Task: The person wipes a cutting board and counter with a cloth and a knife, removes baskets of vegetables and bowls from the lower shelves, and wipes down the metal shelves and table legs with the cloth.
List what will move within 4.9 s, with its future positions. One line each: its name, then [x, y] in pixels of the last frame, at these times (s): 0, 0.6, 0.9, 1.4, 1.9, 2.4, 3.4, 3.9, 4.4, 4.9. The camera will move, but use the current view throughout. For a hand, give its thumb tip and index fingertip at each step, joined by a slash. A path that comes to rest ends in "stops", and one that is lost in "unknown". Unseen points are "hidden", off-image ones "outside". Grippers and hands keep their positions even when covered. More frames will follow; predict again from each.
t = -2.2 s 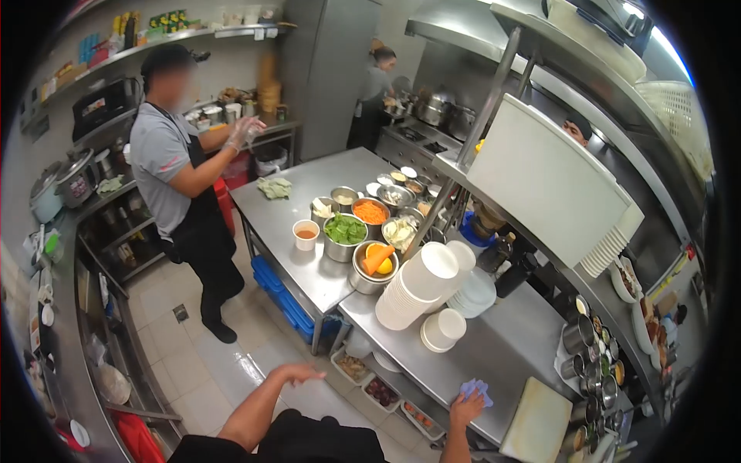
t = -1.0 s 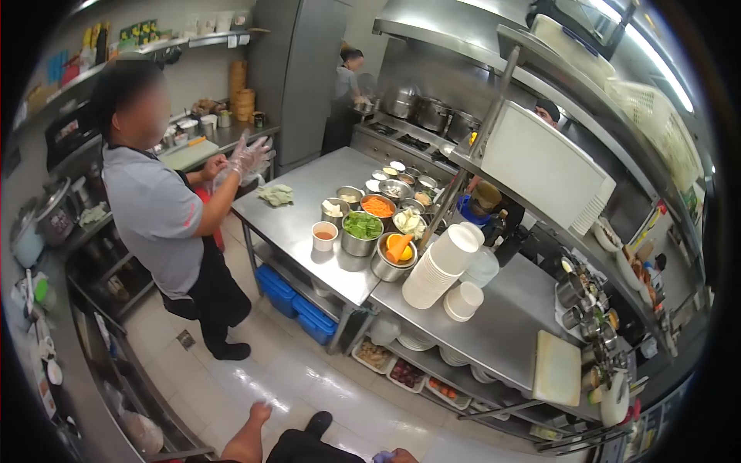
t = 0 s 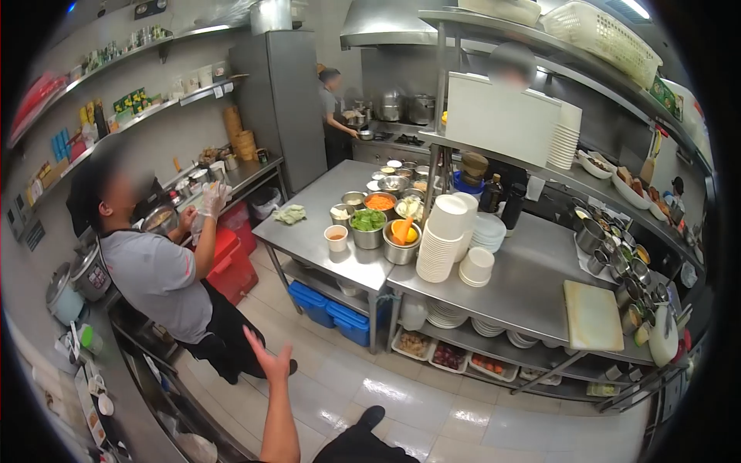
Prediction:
lavender-blue cleaning cloth: hidden hidden hidden [441, 434] [440, 438] [540, 327] [548, 295] [517, 462] [569, 455] [593, 452]
left hand: [289, 340]/[246, 325] [270, 186]/[288, 178] [273, 198]/[278, 181] [297, 156]/[323, 148] [376, 242]/[408, 236] [393, 358]/[392, 345] [492, 332]/[488, 323] [479, 363]/[473, 358] [571, 390]/[569, 385] [575, 405]/[570, 398]
right hand: [419, 438]/[428, 439] [423, 410]/[430, 418] [429, 423]/[434, 434] [445, 426]/[450, 432] [440, 425]/[452, 433] [537, 332]/[547, 326] [540, 303]/[546, 300] [527, 453]/[525, 458] outside [596, 453]/[595, 456]

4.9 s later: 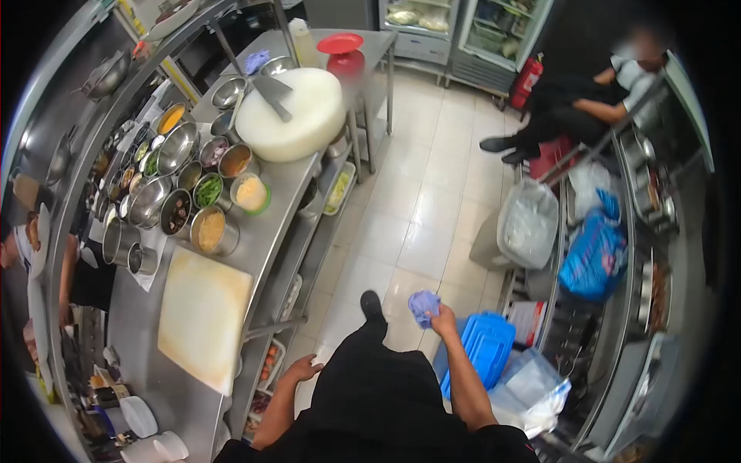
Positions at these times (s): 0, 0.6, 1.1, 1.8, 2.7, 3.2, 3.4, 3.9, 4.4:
lavender-blue cleaning cloth: [424, 308] [470, 170] [354, 186] [294, 282] [271, 261] [304, 198] [352, 201] [267, 283] [239, 329]
steel pot of chopped greens: [310, 199] [309, 202] [309, 205] [312, 308] [306, 312] [271, 255] [272, 234] [266, 224] [266, 224]
left hand: [324, 362]/[314, 350] [331, 263]/[323, 261] [294, 216]/[293, 216] [325, 332]/[316, 331] [321, 328]/[316, 326] [268, 266]/[268, 265] [272, 239]/[273, 240] [363, 346]/[367, 347] [404, 377]/[407, 374]
right hand: [429, 302]/[435, 300] [500, 134]/[489, 138] [349, 169]/[355, 168] [295, 279]/[290, 281] [272, 261]/[266, 267] [310, 210]/[305, 210] [345, 200]/[344, 199] [268, 299]/[261, 294] [247, 333]/[244, 327]

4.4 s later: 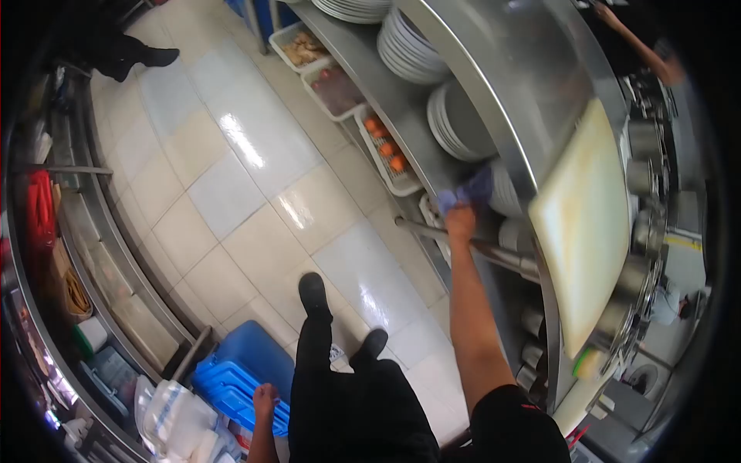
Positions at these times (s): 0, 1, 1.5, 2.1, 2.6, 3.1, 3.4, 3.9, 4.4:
lavender-blue cleaning cloth: [467, 192] [366, 55] [365, 42] outside [431, 240] [390, 346] [428, 353] [462, 338] [471, 301]
translucent plastic jug with red cap: hidden outside outside [208, 50] hidden hidden hidden hidden hidden
left hand: [269, 382]/[270, 384] [213, 200]/[213, 205] outside [199, 37]/[196, 42] outside [300, 148]/[294, 135] [275, 332]/[267, 321] [391, 341]/[385, 330] [373, 335]/[368, 324]
right hand: [454, 202]/[460, 198] [341, 56]/[362, 49] [344, 45]/[356, 38] outside [422, 235]/[438, 227] [395, 346]/[397, 344] [441, 369]/[440, 367] [481, 337]/[478, 336] [473, 286]/[481, 290]

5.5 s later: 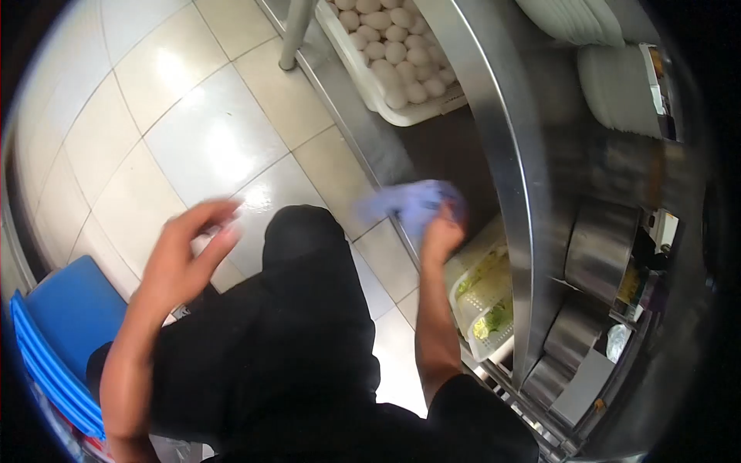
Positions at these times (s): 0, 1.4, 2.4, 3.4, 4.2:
lavender-blue cleaning cloth: [415, 205] [418, 216] hidden [261, 45] [283, 0]
white basket of eggs: [396, 56] [366, 35] [385, 5] [378, 43] [378, 43]
left hand: [236, 230]/[235, 201] [359, 44]/[349, 53] [407, 26]/[413, 40] [152, 7]/[158, 9] outside
right hand: [440, 198]/[449, 193] [420, 185]/[439, 189] [326, 61]/[334, 47] [256, 63]/[262, 37] [265, 3]/[297, 2]

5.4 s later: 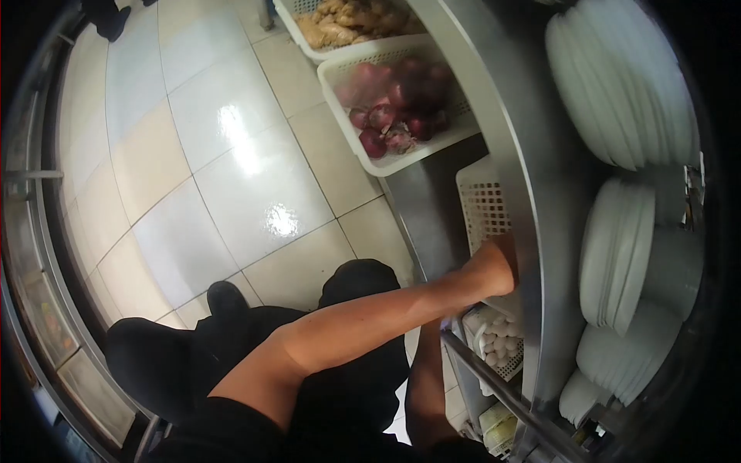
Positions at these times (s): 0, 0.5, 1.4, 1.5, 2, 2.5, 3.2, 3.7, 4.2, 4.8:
lavender-blue cleaning cloth: hidden [410, 234] [427, 369] [435, 329] [439, 102] [412, 103] [343, 128] [428, 76] [338, 121] [351, 114]
white basket of carrots: [492, 220] [474, 231] [469, 219] stops
white basket of red onions: [397, 102] [397, 102] [396, 100] [390, 107] [221, 149] [183, 149] stops
left hand: [515, 266]/[516, 254] [485, 269]/[483, 267] [366, 108]/[367, 99] [347, 125]/[352, 116] [169, 215]/[180, 185] [159, 227]/[164, 209] [157, 226]/[163, 205] [157, 226]/[161, 208] [156, 222]/[160, 201] [159, 222]/[167, 202]
right hand: [453, 282]/[466, 279] [402, 257]/[408, 230] [435, 372]/[441, 361] [435, 357]/[439, 343] [467, 111]/[466, 108] [410, 99]/[411, 102] [357, 129]/[354, 119] [422, 77]/[444, 73] [348, 134]/[334, 120] [425, 307]/[428, 299]

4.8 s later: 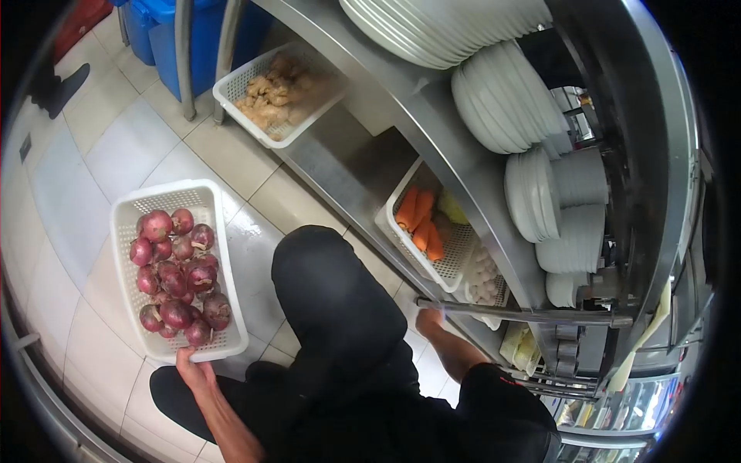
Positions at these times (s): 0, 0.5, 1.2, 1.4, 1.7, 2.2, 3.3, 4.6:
lavender-blue cleaning cloth: [298, 185] [301, 177] [436, 303] [332, 237] [324, 209] [340, 215] [377, 288] [234, 106]
white basket of red onions: [178, 272] [179, 274] [179, 269] [179, 269] [178, 277] [178, 272] [319, 216] [355, 160]
white basket of ginger: [279, 95] [279, 95] [279, 95] [279, 95] [279, 95] [279, 95] [279, 95] [95, 274]
left hand: [190, 346]/[183, 326] [189, 347]/[183, 328] [189, 345]/[181, 325] [189, 344]/[181, 323] [187, 345]/[177, 325] [189, 347]/[184, 333] [284, 252]/[288, 238] [114, 365]/[101, 342]
right hand: [415, 301]/[414, 294] [306, 195]/[306, 189] [422, 300]/[440, 293] [339, 239]/[342, 238] [337, 196]/[337, 180] [350, 196]/[352, 188] [397, 292]/[394, 286] [242, 121]/[238, 118]

